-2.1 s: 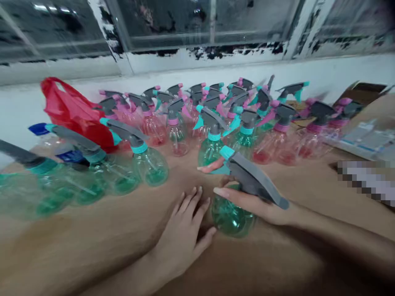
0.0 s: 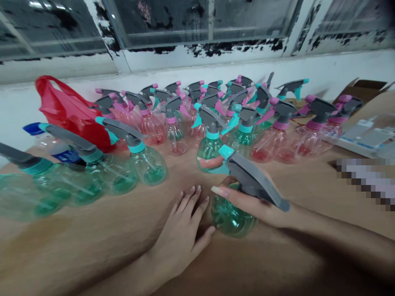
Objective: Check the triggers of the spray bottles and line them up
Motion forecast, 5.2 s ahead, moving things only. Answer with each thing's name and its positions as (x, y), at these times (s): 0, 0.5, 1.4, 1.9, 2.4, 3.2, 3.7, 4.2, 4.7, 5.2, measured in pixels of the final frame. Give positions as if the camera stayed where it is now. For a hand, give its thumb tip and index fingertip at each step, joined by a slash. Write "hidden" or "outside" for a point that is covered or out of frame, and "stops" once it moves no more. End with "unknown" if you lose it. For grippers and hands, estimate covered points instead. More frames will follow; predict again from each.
green spray bottle with grey and teal trigger: (239, 202) (240, 202) (239, 200) (238, 203) (238, 201) (179, 160) (177, 154) stops
green spray bottle with grey and teal trigger: (211, 145) (211, 145) (211, 145) (211, 145) (211, 145) (211, 145) (211, 145) (211, 145) (210, 147) (218, 162)
left hand: (210, 227)/(209, 200) (210, 227)/(210, 200) (210, 227)/(210, 200) (209, 225)/(209, 200) (207, 228)/(206, 202) (184, 233)/(186, 212) (186, 235)/(189, 212) (185, 233)/(187, 211) (185, 231)/(187, 209) (184, 217)/(186, 200)

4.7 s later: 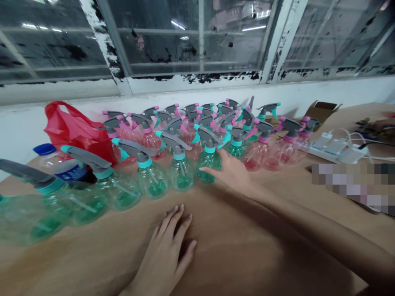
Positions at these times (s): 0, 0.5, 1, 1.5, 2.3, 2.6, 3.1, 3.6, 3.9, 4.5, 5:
green spray bottle with grey and teal trigger: (210, 160) (218, 172) (233, 235) (224, 225) (224, 227) (224, 225) (233, 212) (274, 225) (274, 219) (249, 200) (235, 192)
green spray bottle with grey and teal trigger: (235, 150) (235, 150) (235, 150) (235, 150) (232, 156) (242, 157) (245, 155) stops
left hand: (191, 240)/(192, 218) (190, 226)/(191, 209) (231, 257)/(214, 209) (227, 252)/(210, 206) (226, 252)/(208, 207) (226, 252)/(208, 205) (237, 238)/(218, 192) (274, 259)/(255, 203) (235, 252)/(229, 205) (218, 231)/(217, 204) (213, 226)/(210, 203)
right hand: (202, 169)/(215, 152) (212, 183)/(222, 164) (239, 254)/(237, 218) (239, 162)/(244, 155) (226, 163)/(236, 149) (235, 162)/(249, 152) (262, 201)/(259, 178) (259, 213)/(247, 190) (251, 202)/(241, 190) (232, 186)/(237, 190) (222, 181)/(217, 174)

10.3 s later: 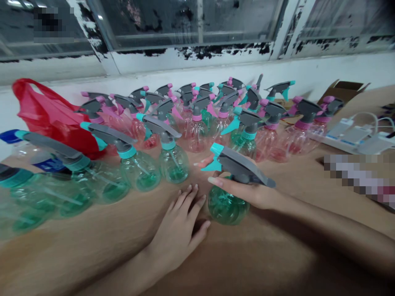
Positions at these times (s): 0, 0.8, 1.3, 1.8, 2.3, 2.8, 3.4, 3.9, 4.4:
green spray bottle with grey and teal trigger: (230, 193) (232, 195) (233, 194) (233, 194) (233, 194) (233, 194) (234, 194) (232, 203) (229, 195)
right hand: (210, 182)/(205, 167) (208, 182)/(215, 177) (213, 182)/(206, 167) (212, 183)/(206, 167) (212, 182)/(205, 165) (213, 184)/(208, 168) (213, 182)/(207, 163) (212, 190)/(221, 182) (226, 198)/(226, 158)

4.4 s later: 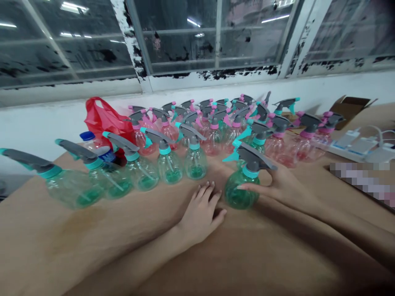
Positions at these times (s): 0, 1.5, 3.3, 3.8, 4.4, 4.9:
green spray bottle with grey and teal trigger: (244, 183) (220, 152) stops
green spray bottle with grey and teal trigger: (256, 147) (256, 147) (261, 205) (242, 206) (236, 185) (238, 186)
left hand: (224, 212)/(220, 194) (223, 209)/(219, 194) (256, 232)/(247, 189) (241, 244)/(230, 196) (218, 220)/(218, 196) (220, 221)/(217, 198)
right hand: (242, 186)/(241, 156) (219, 157)/(223, 148) (261, 218)/(246, 174) (224, 191)/(214, 181) (226, 183)/(213, 167) (228, 180)/(218, 167)

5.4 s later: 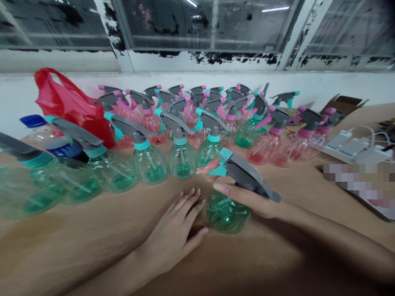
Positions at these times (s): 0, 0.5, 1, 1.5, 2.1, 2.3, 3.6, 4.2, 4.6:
green spray bottle with grey and teal trigger: (231, 201) (232, 201) (238, 204) (236, 203) stops
right hand: (218, 189)/(205, 172) (217, 187)/(204, 170) (222, 184)/(215, 181) (222, 188)/(212, 174) stops

